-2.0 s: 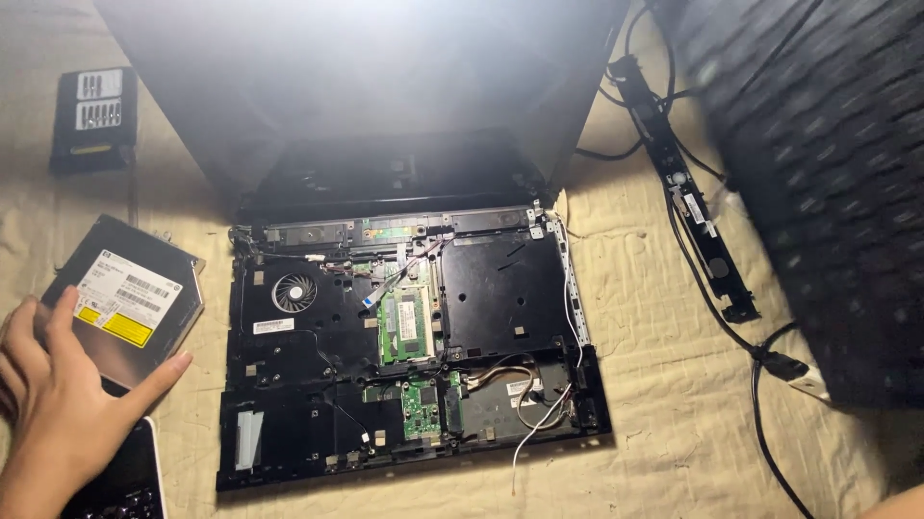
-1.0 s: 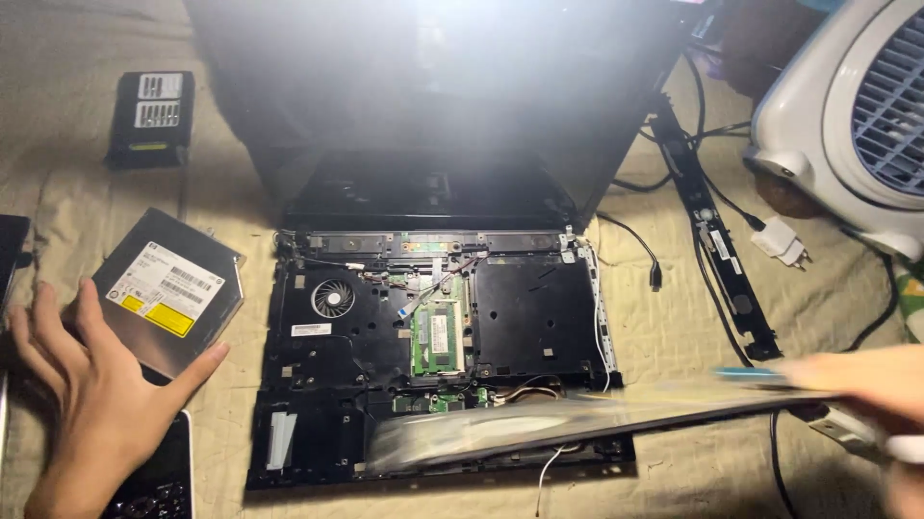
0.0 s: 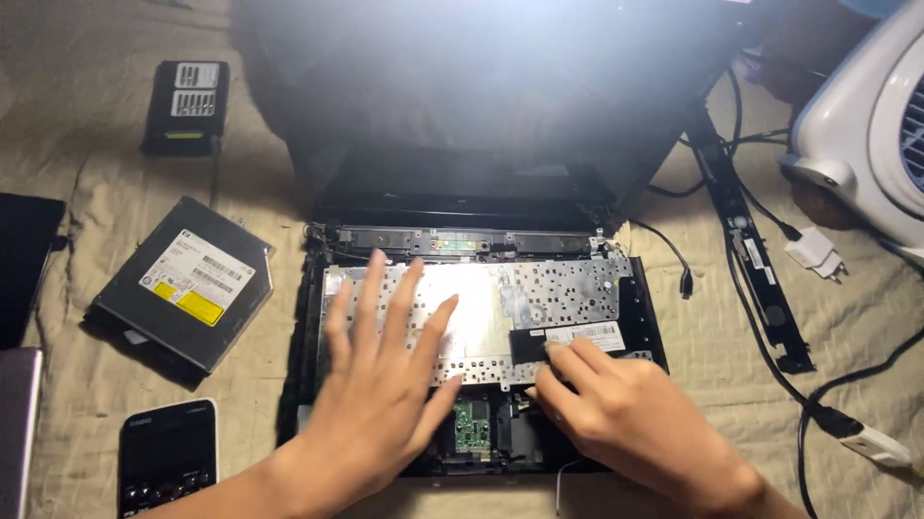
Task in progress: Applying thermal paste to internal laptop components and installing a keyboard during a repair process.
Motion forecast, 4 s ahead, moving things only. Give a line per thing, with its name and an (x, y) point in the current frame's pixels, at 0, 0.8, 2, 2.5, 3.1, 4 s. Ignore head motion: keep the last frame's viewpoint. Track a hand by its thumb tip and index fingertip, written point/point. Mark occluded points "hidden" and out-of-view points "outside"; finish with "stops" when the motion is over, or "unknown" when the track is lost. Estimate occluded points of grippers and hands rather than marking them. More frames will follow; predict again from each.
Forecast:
black laptop keyboard with silver backing: (484, 320) (492, 329) stops
slim white pen-shaped applicator: hidden (697, 321) hidden hidden hidden (632, 300)
left hand: (459, 379)/(450, 297) (478, 389)/(517, 341) (483, 405)/(514, 347) stops
right hand: (557, 390)/(554, 375) (650, 332)/(664, 332) (602, 282)/(603, 272) (605, 286)/(609, 278) (610, 306)/(599, 273) (617, 308)/(605, 269)

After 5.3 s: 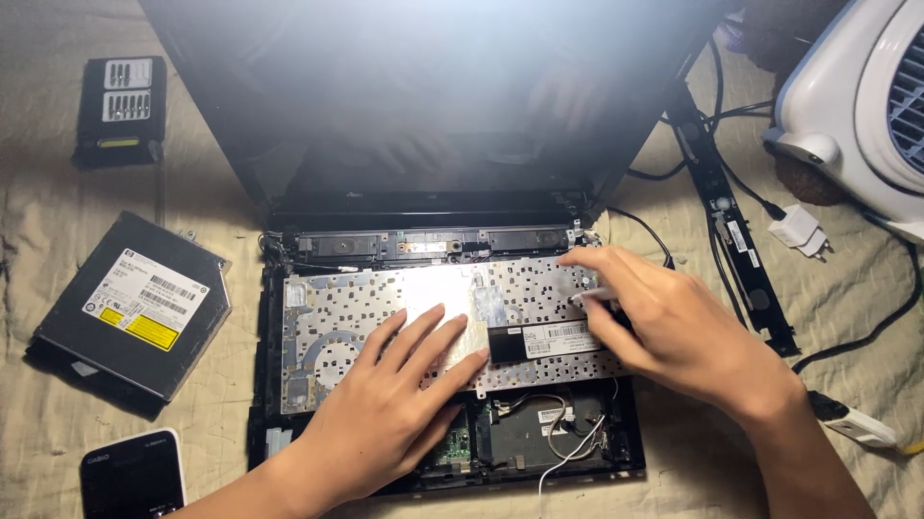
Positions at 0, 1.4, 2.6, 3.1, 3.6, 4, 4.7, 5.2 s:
slim white pen-shaped applicator: (595, 294) (559, 310) (539, 310) hidden hidden hidden (527, 311) (528, 313)
right hand: (593, 306)/(573, 257) (552, 331)/(536, 288) (536, 313)/(527, 283) (528, 315)/(510, 275) (523, 312)/(504, 274) (529, 316)/(508, 276) (528, 318)/(516, 285) (527, 329)/(531, 307)

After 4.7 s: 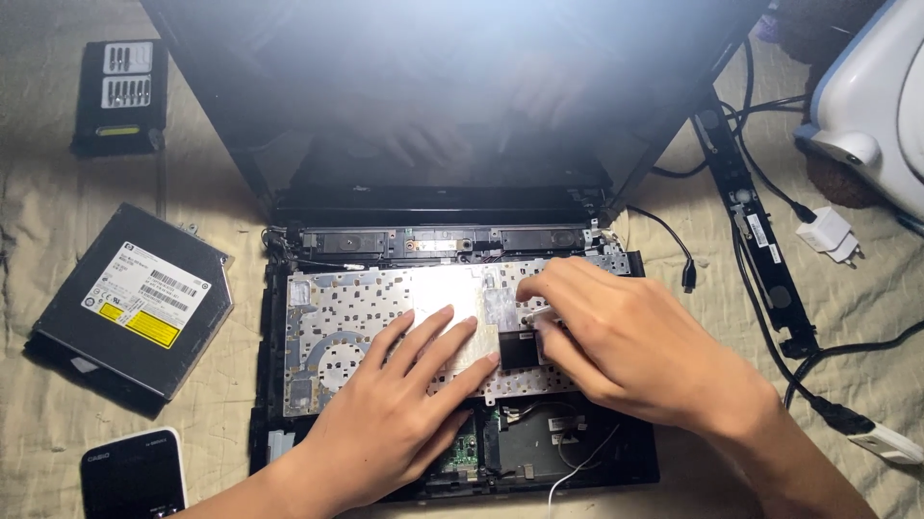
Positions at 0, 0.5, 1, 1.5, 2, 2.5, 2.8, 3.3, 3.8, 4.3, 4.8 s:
right hand: (544, 323)/(531, 289) (542, 334)/(547, 311) (548, 328)/(563, 331) (544, 330)/(551, 316) (531, 319)/(556, 321) (547, 334)/(553, 330) (555, 330)/(555, 331) (518, 304)/(552, 312) (531, 313)/(530, 285) (522, 310)/(549, 311) (546, 331)/(516, 298)

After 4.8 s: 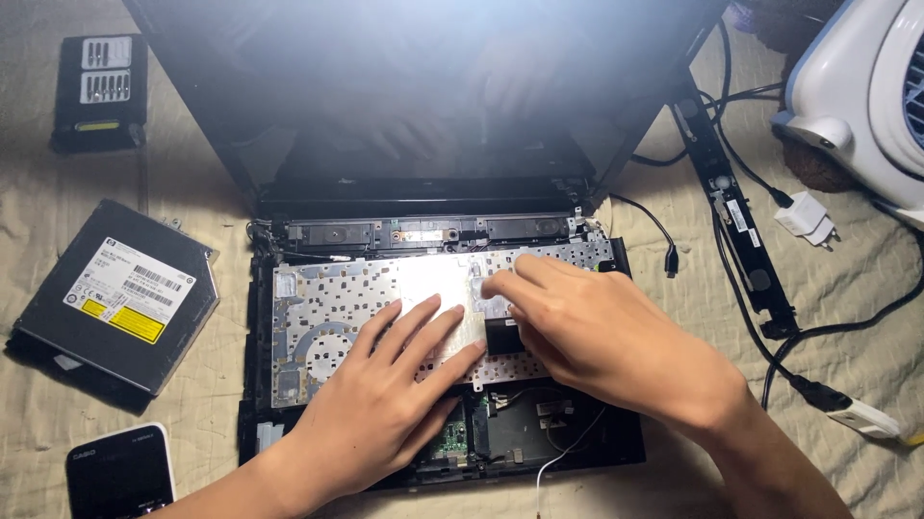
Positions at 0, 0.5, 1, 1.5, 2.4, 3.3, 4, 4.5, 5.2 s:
right hand: (527, 317)/(498, 285) (520, 311)/(486, 273) (518, 312)/(475, 276) (532, 323)/(481, 272) (533, 319)/(538, 304) (522, 299)/(534, 311) (518, 305)/(534, 316) stops

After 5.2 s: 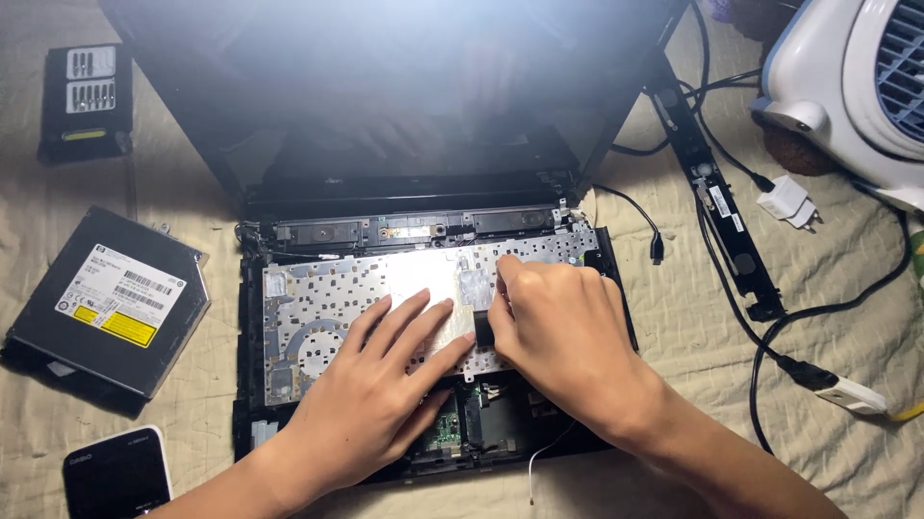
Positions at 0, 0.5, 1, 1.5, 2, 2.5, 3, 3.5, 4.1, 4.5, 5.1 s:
black laptop keyboard with silver backing: (440, 316) (438, 313) (439, 316) (444, 319) (441, 318) (442, 313) (439, 310) (430, 310) (438, 311) (430, 311) (386, 323)
slim white pen-shaped applicator: hidden hidden hidden hidden hidden hidden hidden hidden hidden (768, 234) (636, 246)
left hand: (440, 395)/(464, 333) (438, 394)/(462, 331) (438, 395)/(464, 332) (440, 401)/(466, 335) (442, 403)/(466, 335) (440, 399)/(464, 332) (440, 400)/(465, 327) (463, 361)/(477, 300) (463, 384)/(479, 292) (425, 341)/(440, 306) (391, 249)/(381, 259)
right hand: (511, 295)/(521, 297) (501, 299)/(510, 300) (490, 255)/(512, 278) (505, 287)/(498, 247) (495, 290)/(478, 227) (492, 294)/(484, 252) (495, 290)/(488, 254) (483, 279)/(482, 258) (536, 233)/(523, 194) (741, 230)/(737, 220) (660, 227)/(605, 191)

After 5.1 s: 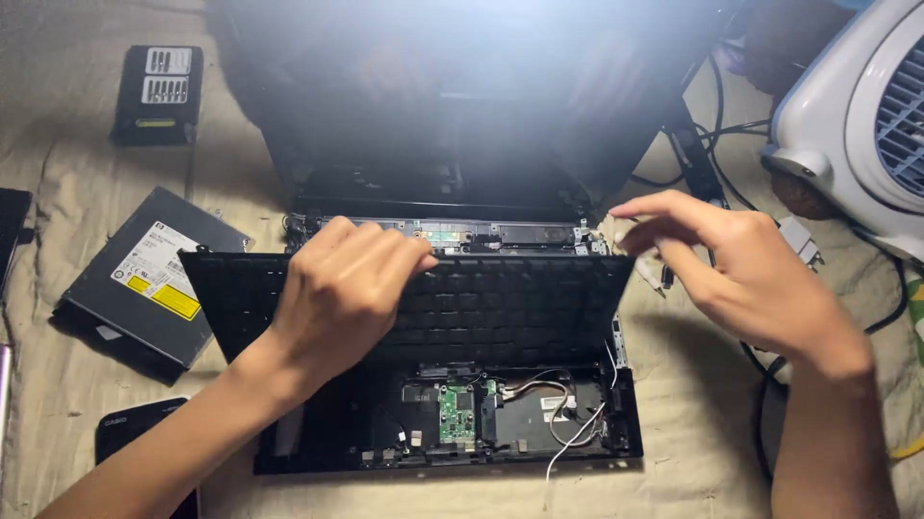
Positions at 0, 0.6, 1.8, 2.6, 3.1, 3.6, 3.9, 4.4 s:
black laptop keyboard with silver backing: (419, 307) (418, 342) (457, 309) (465, 306) stops
left hand: (426, 248)/(417, 255) (447, 273)/(411, 276) (440, 376)/(432, 281) (405, 345)/(380, 297) (417, 349)/(389, 300) (415, 343)/(378, 281) (408, 363)/(421, 303) (418, 355)/(412, 303)
right hand: (661, 248)/(614, 215) (580, 250)/(582, 226) (452, 339)/(457, 291) (457, 326)/(472, 285) (440, 351)/(441, 306) (464, 324)/(484, 281) (454, 349)/(440, 317) (461, 341)/(458, 301)

